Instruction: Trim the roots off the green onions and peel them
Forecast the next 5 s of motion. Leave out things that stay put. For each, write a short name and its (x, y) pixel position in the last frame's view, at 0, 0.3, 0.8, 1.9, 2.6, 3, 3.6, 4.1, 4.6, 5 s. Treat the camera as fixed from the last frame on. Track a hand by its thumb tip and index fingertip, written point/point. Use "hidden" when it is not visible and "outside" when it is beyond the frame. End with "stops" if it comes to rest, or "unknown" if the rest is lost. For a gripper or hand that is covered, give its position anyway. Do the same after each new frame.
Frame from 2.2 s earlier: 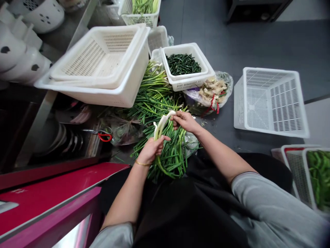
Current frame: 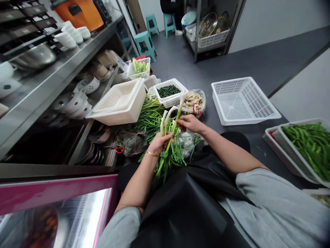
bunch of peeled green onions: (163, 138) (165, 139) (168, 138) (165, 137) (147, 122) (157, 130) (145, 142) (160, 137) (163, 134) (136, 130)
thick green onion: (172, 135) (173, 139) (175, 139) (171, 138) (161, 122) (160, 134) (150, 140) (165, 132) (167, 131) (139, 137)
left hand: (174, 133)/(175, 136) (175, 135)/(177, 139) (178, 135)/(178, 138) (170, 133)/(174, 137) (153, 114)/(152, 114) (167, 125)/(162, 126) (153, 136)/(154, 134) (169, 132)/(167, 133) (172, 130)/(171, 131) (139, 123)/(140, 121)
right hand: (174, 121)/(179, 125) (178, 124)/(178, 123) (185, 113)/(187, 118) (178, 125)/(179, 126) (160, 121)/(161, 123) (162, 135)/(167, 138) (221, 89)/(221, 96) (166, 114)/(167, 118) (173, 126)/(174, 128) (198, 132)/(198, 132)

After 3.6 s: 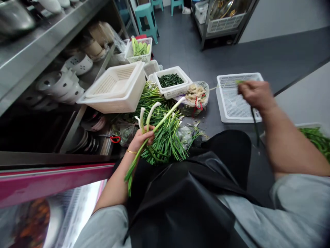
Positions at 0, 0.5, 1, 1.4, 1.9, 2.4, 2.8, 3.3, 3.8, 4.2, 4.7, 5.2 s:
bunch of peeled green onions: (146, 136) (162, 133) (166, 129) (137, 123) (143, 126) (154, 130) (163, 131) (168, 135) (162, 135) (166, 133) (168, 136) (160, 124)
thick green onion: (151, 134) (168, 127) (171, 126) (140, 131) hidden hidden hidden hidden hidden hidden hidden hidden
slender green onion: hidden hidden hidden hidden hidden (170, 127) (171, 133) (179, 127) (171, 130) (178, 123) (178, 128) hidden
left hand: (155, 131)/(156, 129) (172, 127)/(170, 128) (177, 126)/(175, 126) (141, 115)/(141, 113) (148, 122)/(150, 121) (158, 120)/(160, 124) (174, 129)/(175, 125) (182, 139)/(178, 132) (172, 133)/(171, 134) (177, 131)/(175, 130) (179, 135)/(179, 135) (173, 123)/(169, 121)
right hand: (237, 84)/(234, 92) (171, 108)/(171, 112) (176, 121)/(177, 123) (201, 128)/(200, 128) (169, 122)/(172, 124) (170, 128)/(173, 131) (172, 155)/(175, 154) (176, 120)/(180, 123) (199, 112)/(202, 116) (176, 119)/(178, 118) (191, 104)/(191, 108) (186, 111)/(186, 114)

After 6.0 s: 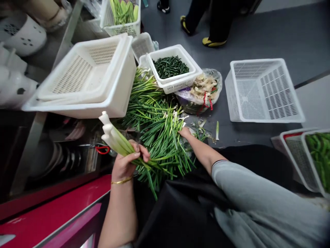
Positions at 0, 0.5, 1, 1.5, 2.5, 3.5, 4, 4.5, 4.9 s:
bunch of peeled green onions: (131, 154) (167, 158) (184, 218) (173, 221) (177, 197) (134, 165) (137, 154) (178, 170) (176, 180)
slender green onion: hidden (189, 146) (215, 198) (201, 194) (191, 193) hidden hidden hidden hidden
green onion: hidden hidden hidden hidden hidden hidden (180, 137) (195, 156) (204, 180)
left hand: (140, 151)/(137, 148) (186, 158)/(182, 147) (209, 225)/(199, 203) (193, 228)/(188, 208) (199, 202)/(189, 186) (137, 163)/(137, 159) (145, 149)/(145, 151) (198, 168)/(190, 153) (195, 182)/(187, 171)
right hand: (179, 130)/(180, 131) (188, 141)/(191, 140) (232, 193)/(223, 178) (241, 148)/(234, 144) (199, 170)/(194, 161) (183, 128)/(185, 131) (186, 122)/(186, 125) (192, 166)/(188, 162) (231, 203)/(233, 197)

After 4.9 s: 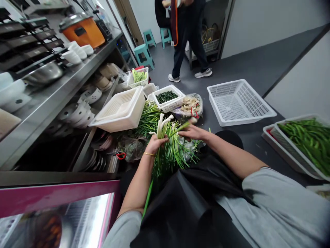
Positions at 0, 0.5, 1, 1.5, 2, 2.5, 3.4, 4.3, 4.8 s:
bunch of peeled green onions: (160, 140) (159, 140) (160, 141) (158, 142) (150, 148) (154, 143) (159, 140) (156, 139) (152, 142)
green onion: (171, 134) (169, 132) (167, 128) (168, 131) (161, 137) (165, 133) (170, 128) (167, 129) (164, 131)
left hand: (170, 139)/(167, 138) (168, 137)/(166, 138) (169, 138)/(167, 138) (167, 140)/(165, 140) (159, 145)/(158, 144) (164, 140)/(162, 139) (170, 136)/(169, 138) (165, 136)/(167, 135) (162, 138)/(162, 136)
right hand: (177, 134)/(182, 136) (184, 128)/(187, 126) (164, 132)/(171, 132) (172, 127)/(176, 128) (213, 91)/(212, 98) (165, 121)/(169, 126) (169, 128)/(172, 127) (176, 120)/(175, 120) (193, 102)/(189, 109)

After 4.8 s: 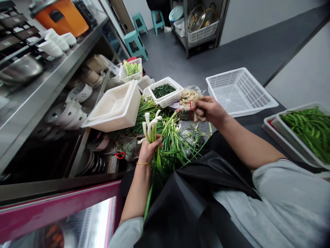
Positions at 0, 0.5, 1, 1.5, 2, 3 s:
bunch of peeled green onions: (152, 143) (161, 139) (153, 142) (153, 143) (146, 141) (147, 138)
green onion: (164, 131) (170, 125) (167, 130) (168, 129) hidden hidden
left hand: (163, 138)/(163, 137) (169, 138)/(166, 134) (164, 138)/(164, 138) (164, 140)/(163, 139) (151, 139)/(151, 140) (153, 133)/(154, 133)
right hand: (197, 98)/(191, 106) (176, 112)/(179, 117) (187, 111)/(184, 114) (186, 114)/(184, 108) (191, 121)/(192, 121) (173, 114)/(175, 112)

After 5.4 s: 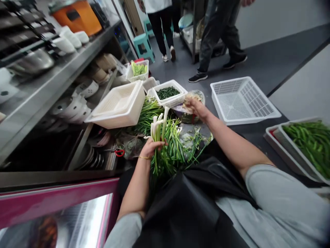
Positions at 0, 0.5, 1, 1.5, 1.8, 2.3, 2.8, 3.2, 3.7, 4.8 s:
bunch of peeled green onions: (157, 143) (143, 140) (146, 137) (163, 132) (167, 134) (152, 135) (161, 135) (161, 138) (153, 138) (137, 131)
long green onion: hidden hidden (172, 134) (174, 123) (178, 124) (166, 130) (175, 122) (175, 130) (165, 129) hidden
left hand: (165, 142)/(166, 141) (145, 134)/(145, 136) (153, 132)/(152, 133) (174, 129)/(172, 128) (180, 134)/(175, 133) (161, 136)/(157, 136) (173, 136)/(170, 134) (170, 138)/(169, 138) (163, 136)/(161, 137) (141, 130)/(141, 131)

